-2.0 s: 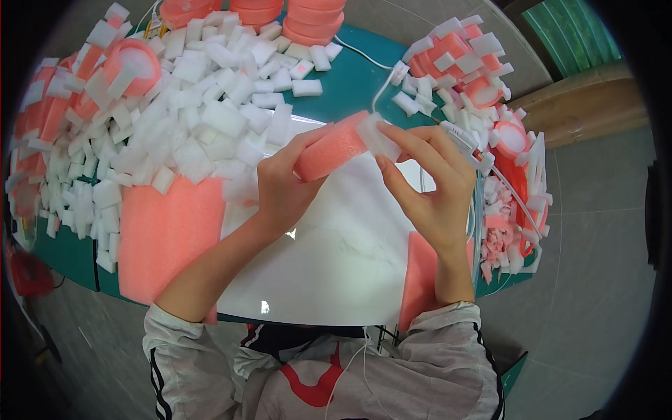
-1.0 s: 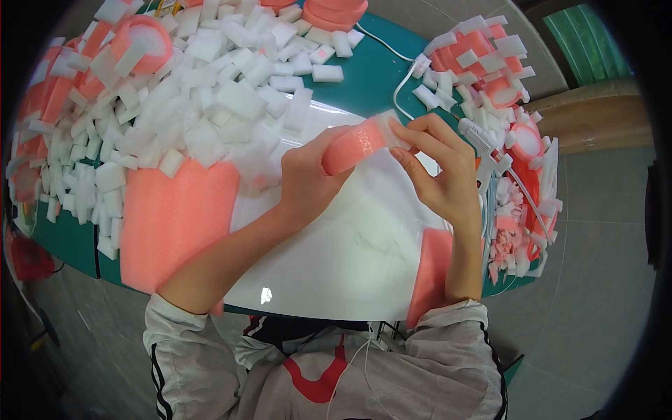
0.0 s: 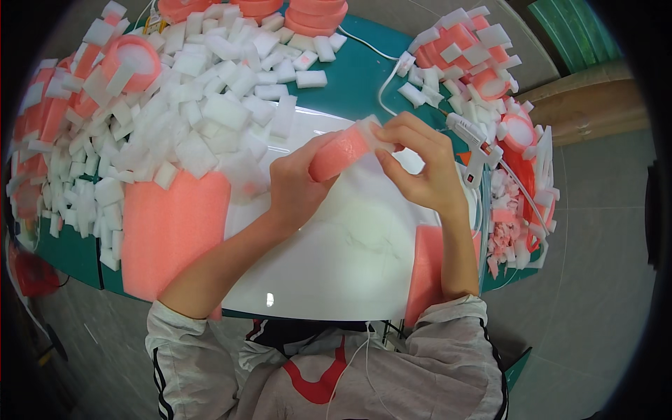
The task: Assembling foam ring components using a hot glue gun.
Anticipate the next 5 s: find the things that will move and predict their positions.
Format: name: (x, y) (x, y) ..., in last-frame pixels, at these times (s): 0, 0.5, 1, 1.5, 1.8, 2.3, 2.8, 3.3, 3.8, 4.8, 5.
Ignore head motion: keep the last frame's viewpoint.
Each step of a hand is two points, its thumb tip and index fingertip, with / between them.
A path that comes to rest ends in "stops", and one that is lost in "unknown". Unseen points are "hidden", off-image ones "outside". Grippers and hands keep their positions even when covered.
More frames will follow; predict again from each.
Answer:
pink foam ring with white centre: (339, 152) (335, 140) (358, 161) (368, 163) (371, 162) (381, 147) (371, 179) (373, 165) (376, 168) (373, 171) (379, 162)
small white foam block: (374, 132) (373, 116) (370, 115) (382, 119) (388, 121) hidden hidden hidden hidden hidden hidden
handful of white foam blocks: hidden hidden hidden hidden hidden hidden hidden hidden (99, 149) (107, 121) (108, 116)
left hand: (341, 163)/(335, 136) (337, 155)/(327, 127) (353, 168)/(353, 147) (363, 170)/(362, 150) (373, 172)/(354, 157) (379, 160)/(374, 144) (380, 154)/(371, 132) (374, 156)/(364, 138) (383, 152)/(374, 141) (375, 151)/(368, 137) (380, 162)/(370, 143)
right hand: (383, 154)/(381, 137) (385, 166)/(386, 116) (381, 156)/(375, 105) (382, 145)/(376, 118) (254, 190)/(244, 149) (241, 160)/(226, 129) (118, 130)/(109, 121) (105, 142)/(95, 148) (106, 151)/(98, 145) (100, 131)/(94, 131) (112, 100)/(100, 90)

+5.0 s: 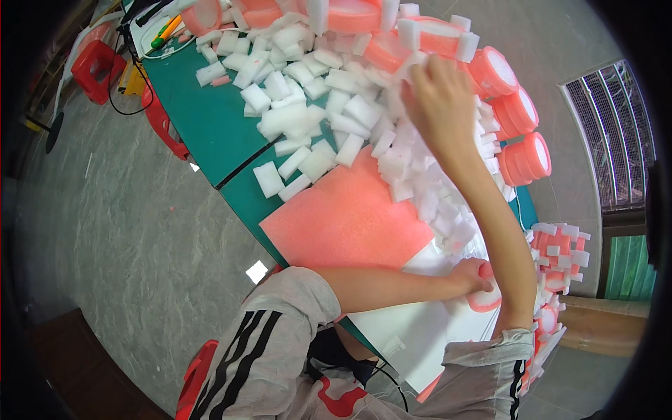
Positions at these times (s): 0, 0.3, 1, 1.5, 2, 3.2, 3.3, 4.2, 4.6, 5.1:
pink foam ring with white centre: (484, 290) (488, 288) (476, 292) (472, 293) (481, 290) (492, 287) (498, 291) (477, 289) (467, 287) (502, 281)
pink foam ring with white tabs: hidden hidden hidden hidden (214, 139) outside outside hidden hidden hidden
pink foam ring with white tabs: hidden hidden hidden hidden (329, 73) (329, 73) (329, 73) (484, 11) hidden hidden
pink foam ring with white tabs: hidden hidden hidden hidden (329, 12) (329, 12) (329, 12) (329, 12) (329, 12) (315, 24)
right hand: (415, 91)/(419, 73) (425, 103)/(469, 62) (423, 24)/(435, 3) (413, 19)/(443, 13) (449, 28)/(473, 2) unknown

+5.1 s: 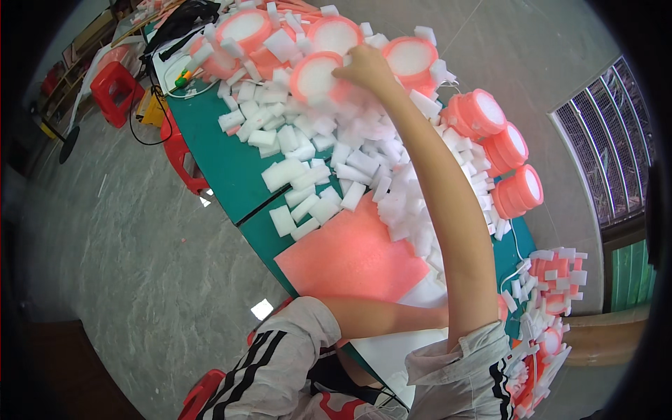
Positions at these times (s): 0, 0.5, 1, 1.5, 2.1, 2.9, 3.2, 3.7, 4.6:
pink foam ring with white centre: (500, 308) (490, 317) (465, 317) (487, 315) (497, 313) (489, 306) (490, 307) (490, 308) (498, 306)
pink foam ring with white tabs: (319, 79) (430, 26) hidden hidden hidden hidden hidden hidden hidden
pink foam ring with white tabs: (408, 61) (408, 61) (408, 61) (391, 73) hidden hidden hidden hidden hidden
pink foam ring with white tabs: hidden hidden hidden hidden (382, 78) (450, 12) hidden hidden hidden
pink foam ring with white tabs: (335, 37) (335, 37) (335, 37) (335, 37) (335, 37) (335, 37) (335, 37) (329, 52) hidden
left hand: (482, 311)/(486, 308) (482, 323)/(482, 305) (483, 310)/(484, 305) (486, 322)/(481, 307) (483, 324)/(482, 308) (460, 330)/(473, 316) (488, 332)/(495, 314) (482, 319)/(479, 304) (481, 317)/(477, 309)
right hand: (340, 73)/(350, 54) (474, 51)/(483, 40) outside (389, 81)/(418, 60) outside (446, 19)/(499, 16) (350, 6)/outside (333, 80)/(326, 61) outside

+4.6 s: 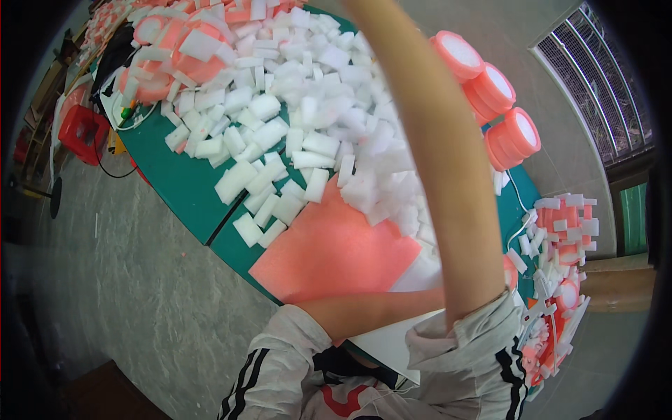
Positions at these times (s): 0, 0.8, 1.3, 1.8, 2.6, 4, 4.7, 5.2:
pink foam ring with white centre: (508, 274) (496, 281) (507, 274) (512, 269) hidden (514, 269) stops
handful of white foam blocks: hidden hidden hidden hidden (320, 58) (304, 63) (301, 56) (292, 65)
left hand: (491, 289)/(486, 279) (493, 289)/(490, 273) (502, 275)/(507, 270) (504, 268)/(516, 271) (514, 282)/(520, 274) (501, 270)/(502, 270) (502, 272)/(505, 271) (493, 281)/(511, 278)
right hand: outside (378, 113)/(365, 100) (289, 85)/(269, 87) (289, 70)/(284, 71) (328, 70)/(319, 61) (306, 66)/(305, 64) (306, 54)/(301, 64) (289, 67)/(278, 57)

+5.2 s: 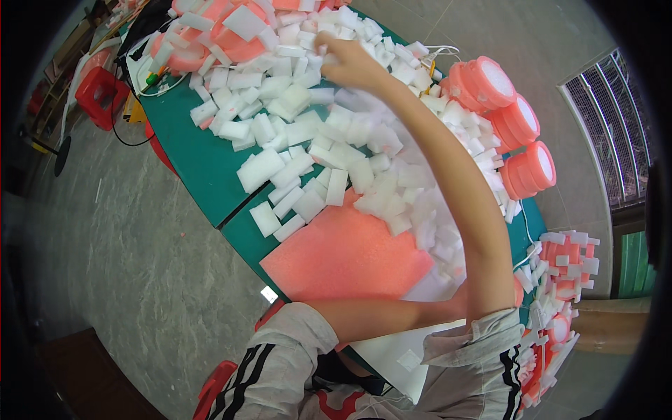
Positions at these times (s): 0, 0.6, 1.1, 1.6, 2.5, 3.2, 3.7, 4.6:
pink foam ring with white centre: (517, 291) (500, 299) (490, 303) (503, 300) (516, 290) (503, 295) (506, 294) (511, 292)
handful of white foam blocks: (331, 60) (334, 46) (404, 52) (382, 48) (342, 43) (350, 47) (355, 50) (354, 58)
left hand: (499, 301)/(515, 301) (503, 298)/(499, 295) (499, 308)/(492, 293) (498, 309)/(492, 292) (507, 291)/(515, 296) (497, 303)/(493, 288) (505, 296)/(501, 290) (501, 295)/(501, 288)
right hand: (327, 60)/(318, 49) (338, 50)/(353, 54) (378, 47)/(384, 48) (294, 51)/(303, 43) (332, 20)/(323, 29) (320, 77)/(297, 61) (344, 40)/(343, 43) (353, 60)/(351, 48)

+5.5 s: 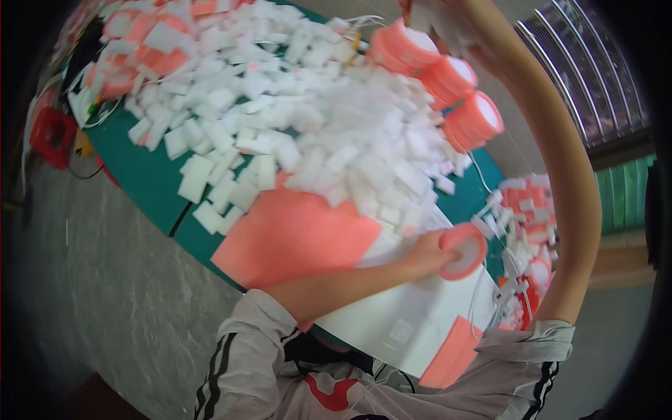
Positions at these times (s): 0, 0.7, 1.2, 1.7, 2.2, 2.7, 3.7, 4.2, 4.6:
pink foam ring with white centre: (461, 251) (445, 247) (447, 252) (453, 251) (452, 249) (446, 241) (436, 242) (448, 240) (464, 233)
small white foam block: (482, 226) (465, 222) (468, 222) (470, 223) (473, 223) (461, 207) (459, 213) (477, 228) (488, 244)
white hot glue gun: (511, 281) (511, 281) (511, 281) (511, 281) (511, 281) (511, 281) (511, 281) (506, 265) (528, 282)
small white foam block: hidden hidden hidden (326, 53) (391, 83) (491, 328) hidden hidden hidden
left hand: (459, 258)/(458, 241) (445, 254)/(442, 237) (455, 253)/(435, 250) (454, 256)/(445, 244) (453, 256)/(447, 242) (445, 242)/(442, 227) (442, 246)/(434, 222) (448, 241)/(447, 213) (455, 239)/(456, 195)
right hand: outside/(420, 4) (345, 51)/(351, 64) (337, 74)/(325, 71) (332, 67)/(328, 55) (406, 84)/(425, 81) (500, 338)/(506, 338) (470, 326)/(475, 311) (489, 268)/(498, 271) (514, 285)/(514, 284)

